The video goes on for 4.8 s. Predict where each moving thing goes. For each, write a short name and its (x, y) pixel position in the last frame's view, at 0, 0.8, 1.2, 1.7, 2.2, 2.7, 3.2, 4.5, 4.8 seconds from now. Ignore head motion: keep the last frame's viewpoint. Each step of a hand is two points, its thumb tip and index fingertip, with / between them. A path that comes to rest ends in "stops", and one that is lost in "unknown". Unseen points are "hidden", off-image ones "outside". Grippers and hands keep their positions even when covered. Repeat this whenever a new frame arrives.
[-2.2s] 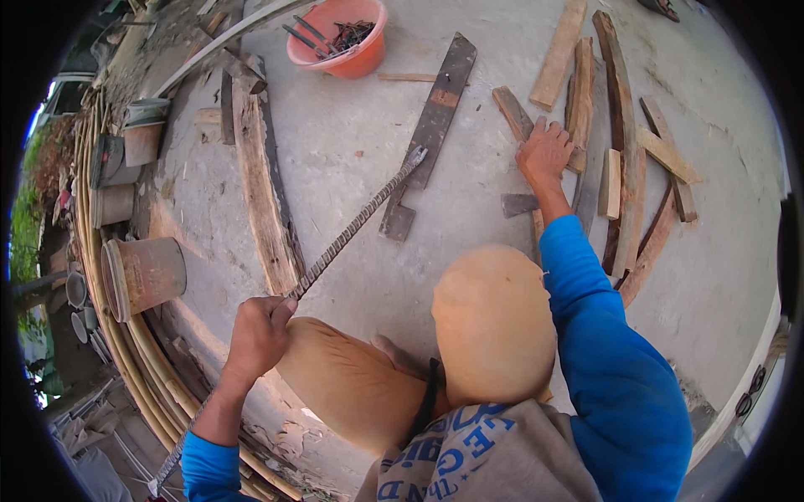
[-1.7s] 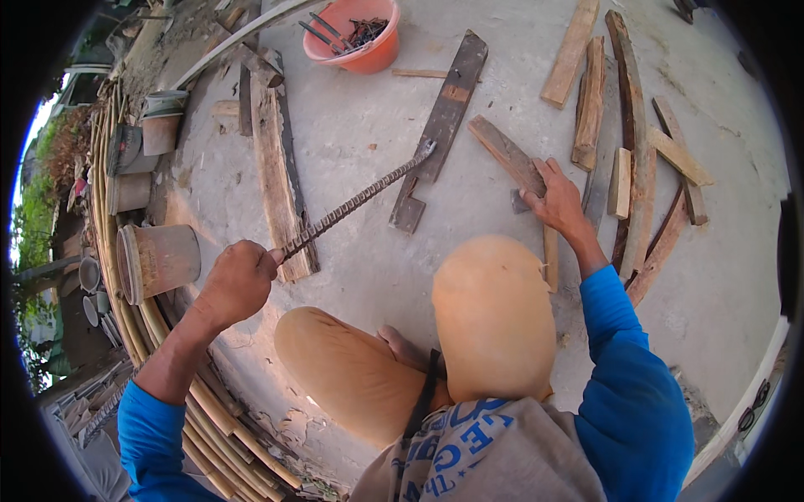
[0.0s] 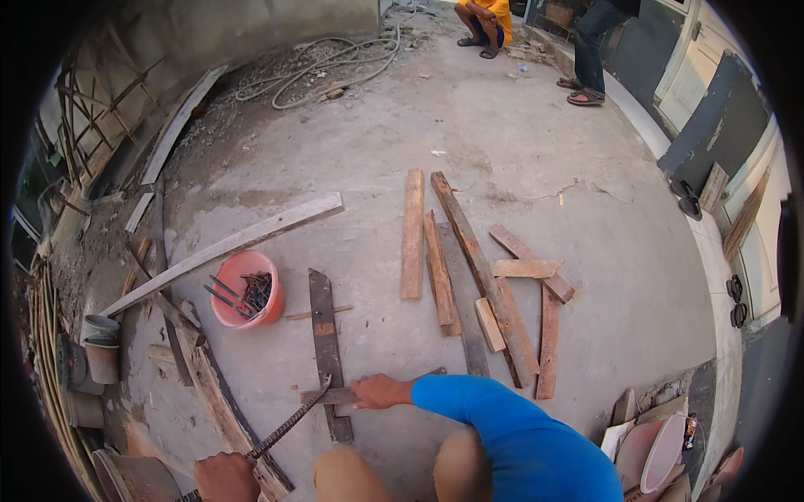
rebar crowbar: (255, 453) (262, 475) (275, 492) (278, 485) (252, 456) (248, 444) (250, 455) (335, 484) (336, 486)
left hand: (249, 470)/(243, 473) (261, 485)/(257, 497) (272, 497)/outside (275, 491)/outside (243, 458)/(236, 477) (242, 452)/(227, 465) outside outside outside
right hand: (355, 407)/(358, 389) (353, 406)/(365, 391) (348, 405)/(361, 389) (357, 410)/(372, 397) (353, 408)/(367, 394) (350, 407)/(363, 387) (350, 405)/(368, 395) (355, 398)/(360, 370) (342, 376)/(337, 373)

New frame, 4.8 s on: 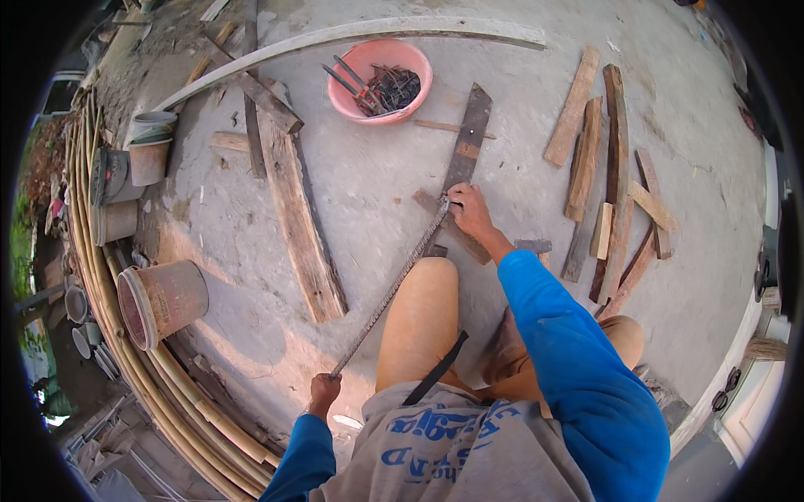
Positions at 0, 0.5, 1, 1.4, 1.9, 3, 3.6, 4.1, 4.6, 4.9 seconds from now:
rebar crowbar: (378, 311) (377, 309) (363, 304) (350, 251) (351, 172) (378, 177) (334, 244) (316, 244) (342, 256) (345, 247)
short brown wood block: (452, 226) (452, 226) (447, 218) (473, 158) (471, 153) (464, 155) (451, 148) (436, 144) (460, 147) (482, 157)
left hand: (340, 374)/(333, 382) (338, 378)/(328, 386) (315, 394)/(297, 407) (277, 360)/(249, 380) (217, 224)/(151, 264) (267, 233)/(196, 275) (256, 325)/(248, 375) (241, 323)/(232, 360) (273, 328)/(257, 370) (282, 298)/(257, 346)
right hand: (450, 204)/(445, 199) (430, 95)/(437, 83) (452, 247)/(470, 226) (472, 179)/(489, 172) (475, 174)/(488, 165) (468, 176)/(483, 168) (460, 169)/(481, 164) (444, 157)/(469, 150) (469, 167)/(494, 164) (488, 178)/(511, 178)

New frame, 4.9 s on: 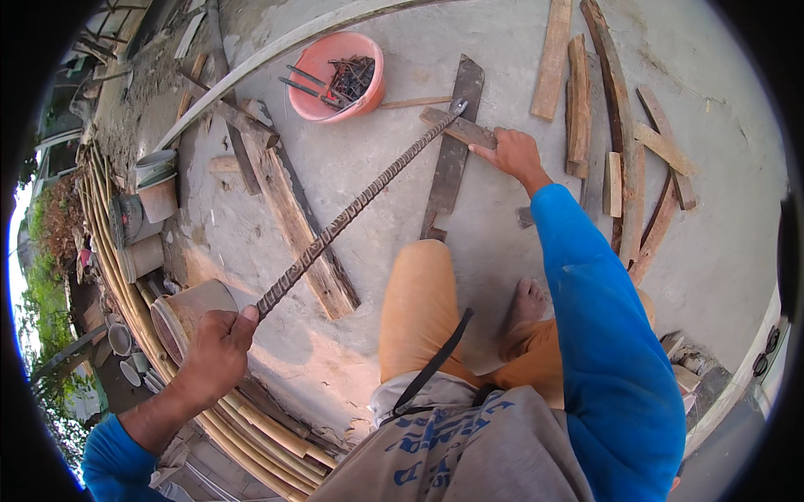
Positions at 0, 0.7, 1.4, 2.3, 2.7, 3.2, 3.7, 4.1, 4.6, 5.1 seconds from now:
rebar crowbar: (308, 259) (345, 268) (391, 270) (417, 267) (409, 295) (396, 301) (391, 295) (388, 305) (367, 312) (367, 312)
short brown wood block: (462, 129) (469, 138) (494, 124) (476, 139) stops
left hand: (254, 316)/(242, 359) (289, 355)/(266, 381) (347, 334)/(334, 347) (367, 353)/(360, 360) (382, 394)/(379, 401) (398, 382)/(397, 384) (387, 368)/(387, 367) (381, 367)/(380, 365) (378, 323)/(385, 325) (372, 324)/(378, 329)
right hand: (474, 150)/(501, 145) (475, 156)/(507, 152) (493, 150)/(523, 140) (468, 119)/(458, 101) (433, 124)/(439, 112) (465, 199)/(464, 172) (505, 249)/(512, 226) (486, 243)/(494, 225) (468, 239)/(482, 231) (427, 197)/(461, 187)

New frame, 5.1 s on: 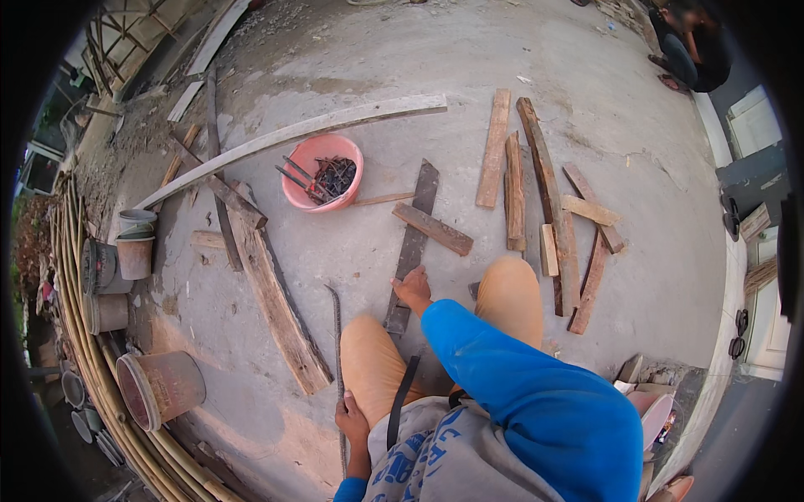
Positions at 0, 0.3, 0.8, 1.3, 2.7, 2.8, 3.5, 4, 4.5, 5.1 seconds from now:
dark notched plank: (413, 243) (418, 247) (432, 229) (522, 252) hidden hidden hidden hidden hidden hidden
long whitish plank: (283, 134) (283, 134) (283, 134) (283, 134) (283, 134) (283, 134) (283, 134) (282, 119) (264, 147) (275, 170)
left hand: (347, 392)/(353, 399) (346, 389)/(351, 397) (355, 379)/(358, 389) (358, 377)/(361, 384) (277, 366)/(261, 375) (279, 366)/(263, 375) unknown
right hand: (392, 280)/(420, 272) (400, 282)/(428, 273) (434, 226)/(425, 231) (557, 256)/(511, 277) (322, 257)/(326, 243) (287, 266)/(293, 254) (258, 207)/(262, 185) (348, 125)/(340, 98) (387, 122)/(373, 107) (440, 199)/(439, 181)

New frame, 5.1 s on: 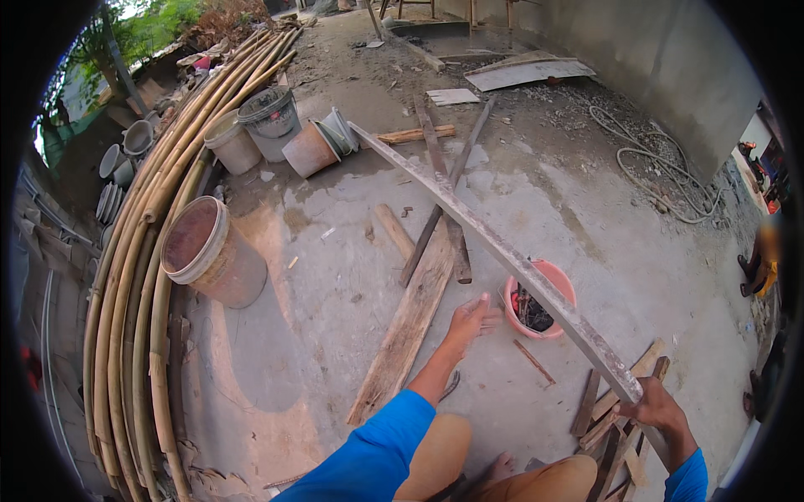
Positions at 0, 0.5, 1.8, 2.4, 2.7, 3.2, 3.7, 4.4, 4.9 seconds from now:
long whitish plank: (502, 251) (503, 272) (615, 401) (622, 350) stops
long brown wooden batten: hidden hidden hidden hidden hidden (445, 186) (438, 192) (451, 302) (454, 322)
left hand: (486, 293)/(491, 303) (535, 303)/(549, 300) (329, 366)/(324, 374) (350, 366)/(324, 354) (356, 375)/(311, 354) (358, 376)/(312, 355) (359, 377)/(313, 356) (387, 357)/(372, 350) (465, 332)/(476, 346)
right hand: (619, 415)/(623, 401) outside/(612, 487) outside outside (607, 421)/(614, 416) (458, 275)/(484, 262) (458, 276)/(461, 282) (478, 492)/(508, 478) (447, 497)/(486, 486)

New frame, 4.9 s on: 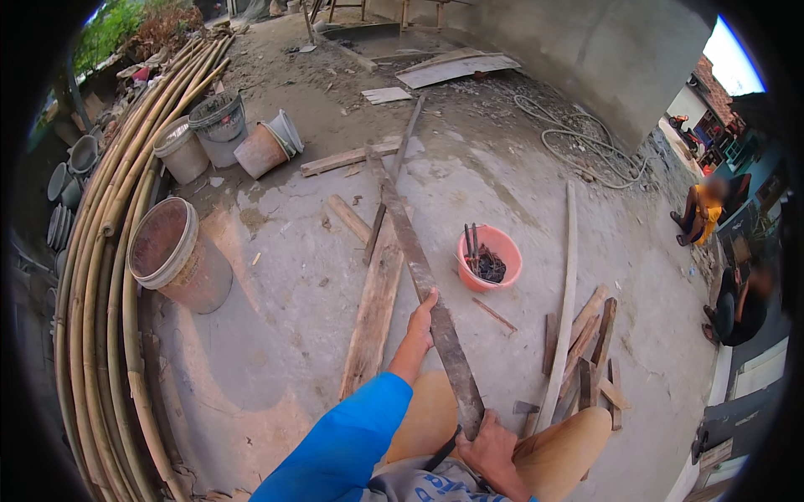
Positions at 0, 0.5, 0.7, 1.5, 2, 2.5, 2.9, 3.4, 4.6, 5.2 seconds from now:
long brown wooden batten: (422, 276) (439, 283) (464, 297) (488, 317) (497, 324) (466, 333) (456, 330) (455, 310) (459, 311) (448, 319)
hammer with wooden handle: (528, 417) (528, 417) (528, 417) (528, 417) (528, 417) (528, 417) (528, 417) (528, 417) (521, 417) (553, 385)
left hand: (432, 287)/(442, 300) (461, 312)/(451, 319) (464, 292)/(456, 309) (472, 394)/(474, 384) (375, 387)/(372, 386) (440, 381)/(456, 390) (407, 402)/(416, 404) (408, 401)/(407, 391) (426, 414)/(419, 407) (453, 425)/(435, 406)
right hand: (460, 436)/(489, 416) (471, 452)/(478, 438) (468, 432)/(470, 424) (471, 423)/(481, 397) (513, 413)/(504, 410) (466, 428)/(455, 417) (450, 445)/(452, 424) (491, 445)/(497, 439) (499, 431)/(509, 428) (542, 405)/(535, 402)

